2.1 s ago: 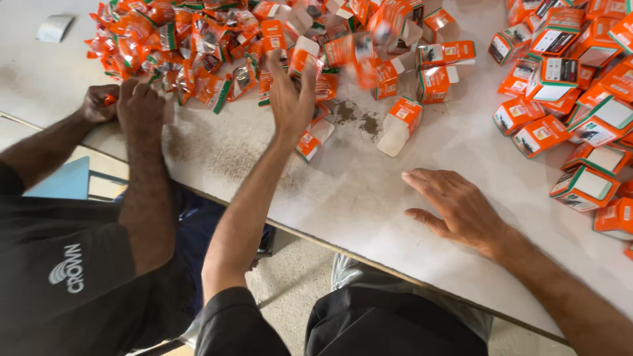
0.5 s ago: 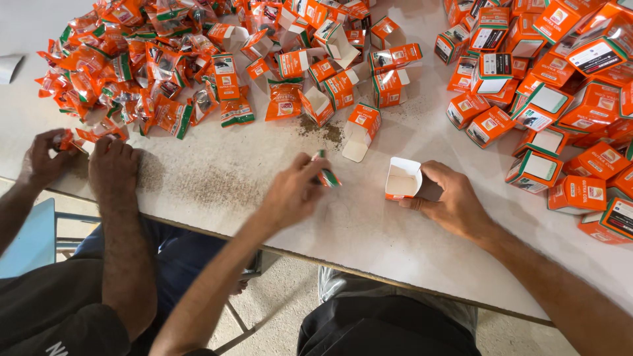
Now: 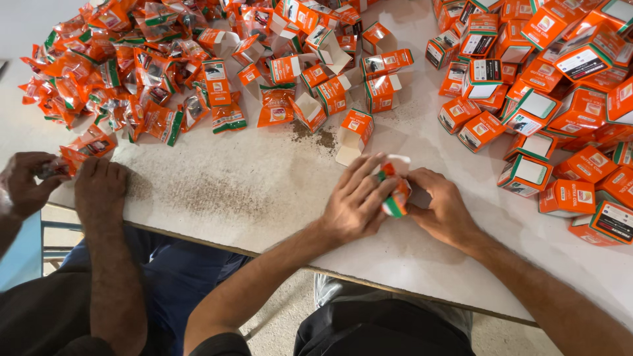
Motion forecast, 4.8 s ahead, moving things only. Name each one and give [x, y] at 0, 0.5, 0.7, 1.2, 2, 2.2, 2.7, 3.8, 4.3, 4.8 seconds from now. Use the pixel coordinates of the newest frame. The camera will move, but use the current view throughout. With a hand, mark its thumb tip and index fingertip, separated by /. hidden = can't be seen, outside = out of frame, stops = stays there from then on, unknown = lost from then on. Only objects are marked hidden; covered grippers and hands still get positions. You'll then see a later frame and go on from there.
orange carton: [396, 173] [395, 182] [394, 181] [396, 181] [398, 193] [403, 197] [498, 97] hidden hidden hidden
orange carton: [354, 135] [354, 135] [354, 135] [354, 135] [354, 135] [354, 135] [361, 130] [401, 180] [400, 177] [395, 180]
orange and green packet: [276, 105] [276, 105] [276, 105] [276, 105] [276, 105] [276, 105] [276, 105] [293, 133] [405, 179] [398, 184]
left hand: [389, 205]/[393, 180] [396, 187]/[398, 177] [393, 183]/[373, 153] [387, 190]/[396, 176] [398, 207]/[400, 190] [396, 205]/[398, 196] [378, 154]/[346, 115] [308, 142]/[297, 130] [408, 199]/[411, 174] [402, 181]/[397, 166]
right hand: [401, 209]/[399, 178] [393, 212]/[399, 173] [391, 209]/[401, 177] [415, 208]/[403, 178] [401, 211]/[408, 175] [402, 208]/[406, 183] [443, 160]/[468, 128] [404, 200]/[412, 169] [401, 207]/[409, 171] [400, 203]/[420, 168]

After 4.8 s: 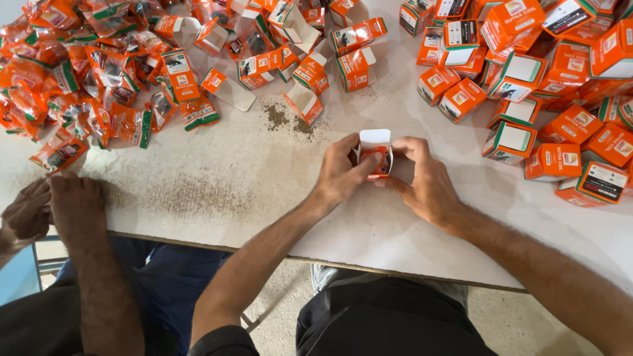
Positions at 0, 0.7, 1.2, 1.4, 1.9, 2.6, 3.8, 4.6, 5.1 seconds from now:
orange carton: [375, 156] [380, 166] [382, 175] [376, 165] hidden hidden hidden hidden hidden
orange carton: [304, 103] [304, 103] [304, 103] [304, 103] [361, 141] [369, 164] [379, 172] [371, 171] [376, 179]
orange and green packet: hidden hidden hidden hidden hidden [269, 122] [371, 176] [368, 176] hidden
left hand: [378, 158]/[372, 142] [366, 166]/[379, 149] [379, 189]/[379, 174] [371, 192]/[378, 173] [346, 132]/[353, 117] [262, 140]/[265, 100] [380, 189]/[372, 167] [368, 173]/[364, 166] [365, 178]/[372, 163]
right hand: [376, 181]/[395, 142] [378, 184]/[386, 161] [384, 186]/[384, 165] [389, 186]/[386, 174] [377, 181]/[401, 116] [367, 188]/[373, 147] [373, 202]/[383, 169] [385, 196]/[379, 169] [385, 201]/[381, 174]

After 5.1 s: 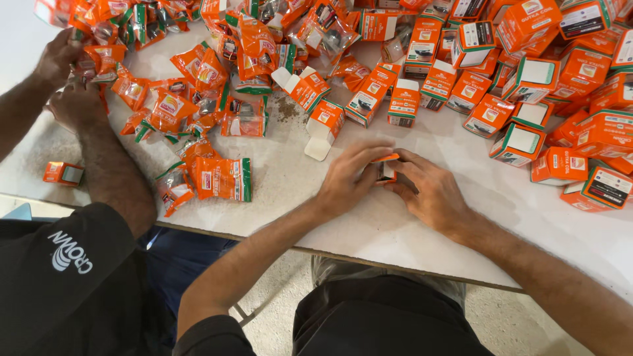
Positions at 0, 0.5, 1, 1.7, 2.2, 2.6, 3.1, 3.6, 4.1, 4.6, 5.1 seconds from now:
orange carton: [386, 168] [390, 175] [517, 57] hidden hidden hidden hidden hidden hidden hidden hidden
orange carton: [323, 126] [323, 126] [326, 127] [383, 162] [392, 165] [389, 161] [383, 164] [384, 166] [386, 174] [385, 172] hidden
orange carton: [372, 94] [372, 94] [372, 94] [372, 94] [372, 94] [372, 94] [372, 94] [372, 94] [372, 94] [372, 94] [378, 117]
orange and green packet: [324, 32] [324, 32] [324, 32] [326, 30] [375, 187] [386, 179] [382, 168] hidden hidden hidden hidden
left hand: [376, 166]/[384, 152] [383, 189]/[385, 176] [342, 148]/[317, 120] [339, 89]/[363, 69] [374, 186]/[374, 168] [392, 205]/[387, 169] [385, 161]/[378, 140] [378, 163]/[384, 155] [382, 191]/[386, 168] [378, 194]/[386, 176] [373, 132]/[367, 95]
right hand: [393, 190]/[392, 163] [391, 190]/[398, 165] [455, 125]/[495, 95] [383, 186]/[393, 145] [388, 190]/[395, 156] [387, 191]/[393, 160] [385, 188]/[408, 146] [392, 189]/[390, 163] [390, 189]/[406, 163] [398, 194]/[393, 178] [414, 156]/[430, 120]

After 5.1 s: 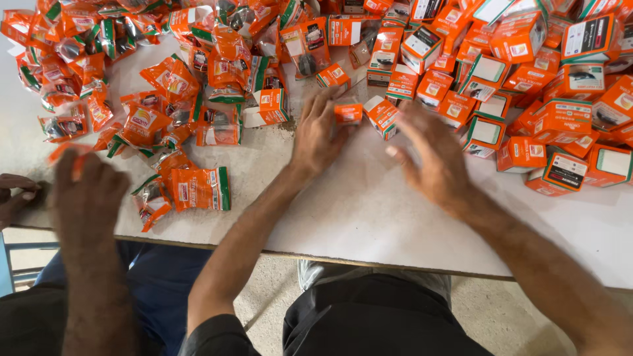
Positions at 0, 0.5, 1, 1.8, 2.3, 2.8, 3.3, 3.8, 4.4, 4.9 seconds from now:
orange carton: [347, 112] [357, 151] [349, 163] [352, 160] [345, 166] [349, 168] [350, 177] [385, 149] hidden hidden
orange carton: [382, 117] [382, 117] [382, 117] [382, 117] [382, 117] [382, 117] [382, 117] [382, 117] [400, 142] [378, 146]
orange and green packet: [306, 47] [306, 47] [305, 38] [362, 174] [353, 172] [354, 175] hidden hidden hidden hidden
left hand: [348, 130]/[338, 93] [344, 151]/[342, 126] [318, 81]/[315, 56] [363, 187]/[362, 168] [355, 166]/[350, 157] [354, 170]/[356, 160] [354, 190]/[354, 176] [343, 161]/[344, 147] [362, 158]/[383, 124] [378, 44]/[375, 14]
right hand: [388, 149]/[399, 114] [363, 181]/[373, 135] [354, 189]/[356, 154] [361, 192]/[366, 155] [358, 193]/[365, 155] [361, 191]/[362, 168] [359, 191]/[364, 164] [402, 162]/[388, 149] [406, 144]/[389, 128] [373, 176]/[374, 140]

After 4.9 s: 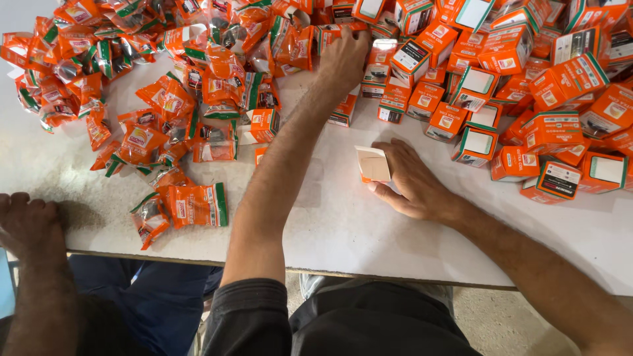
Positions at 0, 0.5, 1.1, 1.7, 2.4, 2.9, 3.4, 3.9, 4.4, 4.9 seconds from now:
orange carton: [374, 165] [374, 173] [363, 170] [363, 173] [360, 173] [360, 179] [362, 184] [397, 147] hidden hidden
orange carton: [343, 108] [343, 108] [343, 108] [343, 108] [343, 108] [343, 108] [343, 108] [343, 108] [369, 179] [363, 167]
orange carton: [378, 67] [356, 111] [359, 137] stops
pair of small orange boxes: [262, 160] [262, 160] [262, 160] [262, 160] [262, 160] [262, 160] [262, 160] [262, 160] [262, 160] [310, 131]
orange carton: [333, 38] [341, 53] stops
left hand: [372, 57]/[369, 28] [331, 97]/[344, 66] [365, 203]/[369, 174] [363, 186]/[362, 170] [355, 169]/[349, 160] [357, 176]/[360, 161] [368, 197]/[364, 187] [340, 177]/[328, 145] [356, 198]/[340, 164] [313, 136]/[308, 107]
right hand: [372, 187]/[371, 152] [374, 191]/[371, 159] [370, 199]/[375, 167] [362, 202]/[368, 168] [368, 198]/[368, 165] [371, 200]/[372, 181] [371, 198]/[383, 171] [402, 164]/[402, 150] [367, 210]/[365, 166] [361, 191]/[373, 150]

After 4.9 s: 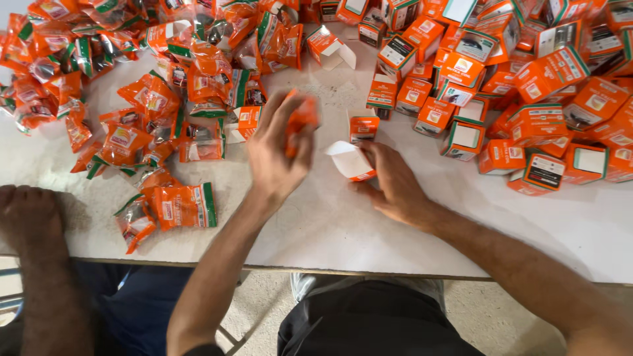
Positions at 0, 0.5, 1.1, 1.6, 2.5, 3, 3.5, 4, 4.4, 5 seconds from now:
orange carton: [353, 161] [338, 168] [318, 177] [341, 163] [338, 171] [343, 170] [342, 181] [352, 180] [479, 36] hidden
orange carton: [363, 127] [363, 127] [363, 127] [363, 127] [363, 127] [363, 127] [363, 127] [363, 127] [363, 127] [353, 165]
orange and green packet: [185, 207] [185, 207] [197, 190] [350, 179] [345, 174] [350, 175] hidden hidden hidden hidden
left hand: [303, 130]/[297, 100] [527, 85]/[530, 27] [216, 198]/[212, 175] [349, 192]/[352, 171] [347, 170]/[344, 167] [341, 164]/[343, 166] [349, 200]/[352, 175] [345, 200]/[346, 195] [360, 153]/[344, 105] [235, 146]/[235, 119]
right hand: [352, 185]/[363, 143] [368, 184]/[364, 154] [352, 192]/[352, 162] [357, 197]/[358, 168] [359, 195]/[349, 165] [362, 191]/[357, 170] [365, 191]/[371, 168] [368, 197]/[362, 184] [415, 124]/[444, 89] [366, 181]/[368, 136]

